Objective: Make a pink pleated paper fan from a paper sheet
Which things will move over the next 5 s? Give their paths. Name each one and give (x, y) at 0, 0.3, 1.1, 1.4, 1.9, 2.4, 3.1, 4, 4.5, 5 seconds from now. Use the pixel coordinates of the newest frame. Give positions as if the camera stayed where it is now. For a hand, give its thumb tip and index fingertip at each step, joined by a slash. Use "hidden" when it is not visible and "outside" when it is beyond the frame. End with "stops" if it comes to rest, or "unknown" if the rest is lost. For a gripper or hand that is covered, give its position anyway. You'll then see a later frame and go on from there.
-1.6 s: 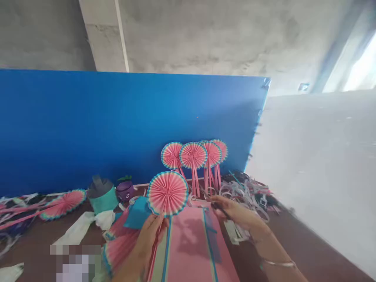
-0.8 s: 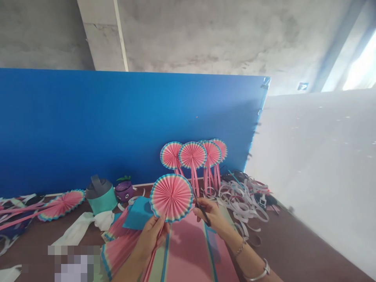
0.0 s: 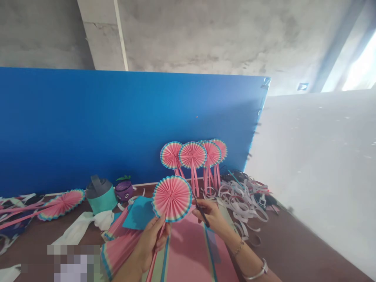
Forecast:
round pink pleated paper fan: (172, 198) (172, 199) (173, 199) (176, 202) (178, 208) (177, 209) (179, 213) (178, 215) (179, 215) (181, 217)
black-handled scissors: (199, 208) (199, 208) (199, 207) (203, 206) (205, 208) (204, 208) (205, 209) (206, 210) stops
left hand: (167, 213)/(166, 226) (168, 213)/(166, 228) (168, 214)/(167, 229) (168, 215)/(166, 234) (169, 218)/(164, 235) (168, 219)/(165, 231) (167, 222)/(160, 240) (167, 224)/(162, 236) (166, 224)/(160, 237) (166, 228)/(160, 243)
right hand: (192, 212)/(191, 205) (191, 212)/(191, 206) (193, 211)/(190, 206) (197, 210)/(196, 209) (202, 213)/(200, 215) (201, 214)/(200, 216) (202, 217)/(201, 218) (204, 219)/(204, 220) (204, 218)/(209, 223) (207, 220)/(204, 218)

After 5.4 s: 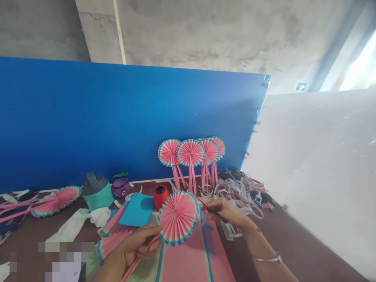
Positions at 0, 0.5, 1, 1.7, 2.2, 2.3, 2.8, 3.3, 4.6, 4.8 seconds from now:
round pink pleated paper fan: (178, 215) (180, 218) (179, 217) (170, 197) (174, 201) stops
black-handled scissors: (207, 207) (207, 208) (208, 209) (208, 196) (202, 204) stops
left hand: (164, 225)/(160, 239) (164, 227)/(158, 245) (163, 227)/(160, 242) (163, 211)/(161, 231) (166, 213)/(161, 236) stops
right hand: (206, 219)/(202, 215) (206, 219)/(203, 217) (206, 218)/(212, 223) (202, 203)/(208, 199) (197, 209)/(195, 205) (198, 209)/(195, 205) (198, 209)/(195, 205) (198, 211)/(194, 205) (198, 210)/(197, 208) (198, 210)/(198, 209)

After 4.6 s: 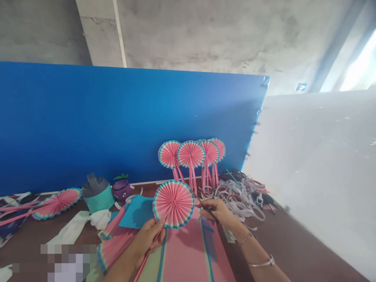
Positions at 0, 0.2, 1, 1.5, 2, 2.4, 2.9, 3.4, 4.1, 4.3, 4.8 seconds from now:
round pink pleated paper fan: (173, 204) (174, 204) (173, 203) (174, 204) (174, 204) (174, 204) (158, 192) (162, 180) (178, 152) stops
black-handled scissors: (203, 206) (203, 206) (204, 205) (204, 206) (203, 206) (204, 205) (214, 198) (213, 201) (212, 205) stops
left hand: (166, 216)/(161, 238) (167, 217)/(161, 238) (167, 216)/(160, 239) (168, 217)/(161, 241) (168, 217)/(162, 240) (167, 217)/(162, 238) (156, 207)/(159, 229) (165, 200)/(166, 204) (182, 163)/(179, 169) (182, 166)/(180, 172) (178, 167)/(179, 168)
right hand: (199, 212)/(198, 210) (199, 212)/(199, 211) (199, 210)/(200, 211) (199, 211)/(198, 211) (198, 211)/(199, 211) (198, 210)/(202, 215) (216, 203)/(216, 200) (217, 207)/(215, 203) (214, 210)/(213, 204) stops

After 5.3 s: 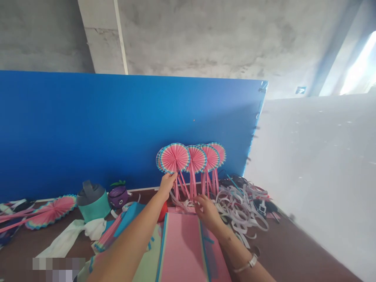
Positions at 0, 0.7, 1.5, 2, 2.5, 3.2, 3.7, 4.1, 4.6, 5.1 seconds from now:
pink paper sheet with blue and yellow edges: (183, 248) (183, 248) (183, 248) (183, 248) (183, 248) (182, 263) (182, 258) (177, 265) (176, 270) (175, 270)
right hand: (197, 206)/(190, 201) (179, 200)/(177, 200) (183, 205)/(178, 202) (183, 205)/(179, 204) (184, 205)/(179, 201) (191, 222)/(192, 217) (206, 206)/(202, 204) (192, 209)/(199, 221) (198, 204)/(199, 215) (190, 223)/(201, 227)

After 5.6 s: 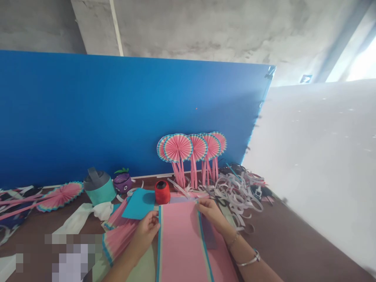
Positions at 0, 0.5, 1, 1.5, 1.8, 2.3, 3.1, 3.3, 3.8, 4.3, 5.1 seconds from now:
pink paper sheet with blue and yellow edges: (182, 243) (181, 244) (179, 243) (169, 246) (166, 246) (164, 247) (163, 247) (164, 246) (164, 247) stops
small blue paper sheet: (139, 204) (139, 204) (135, 195) stops
left hand: (161, 224)/(162, 216) (161, 223)/(162, 215) (158, 218)/(155, 209) (184, 213)/(185, 215) (184, 214)/(184, 215) stops
right hand: (195, 206)/(199, 212) (194, 208)/(200, 212) (195, 207)/(200, 213) (185, 214)/(190, 218) (184, 215)/(189, 222) (187, 217)/(186, 224) (186, 216)/(186, 222) (187, 217)/(187, 224) (187, 217)/(190, 224) (187, 215)/(189, 222) (186, 215)/(188, 221)

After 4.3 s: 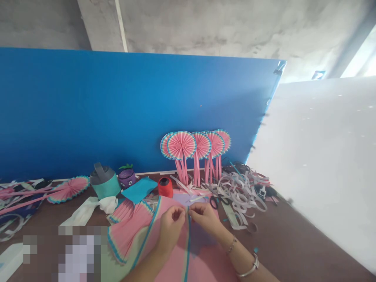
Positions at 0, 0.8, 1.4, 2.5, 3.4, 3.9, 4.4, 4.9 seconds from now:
pink paper sheet with blue and yellow edges: (166, 242) (169, 243) (168, 243) (169, 242) (177, 238) (179, 213) (182, 199) (176, 210)
left hand: (185, 212)/(184, 216) (184, 211)/(185, 214) (182, 213)/(184, 217) (180, 214)/(184, 218) (147, 203)/(151, 194) (182, 263)/(183, 234) (166, 233)/(171, 217) (159, 234)/(169, 216)
right hand: (189, 212)/(191, 219) (189, 212)/(190, 218) (191, 214)/(193, 221) (189, 216)/(191, 221) (193, 266)/(192, 253) (199, 237)/(193, 234) (201, 213)/(200, 216) (197, 239)/(193, 241)

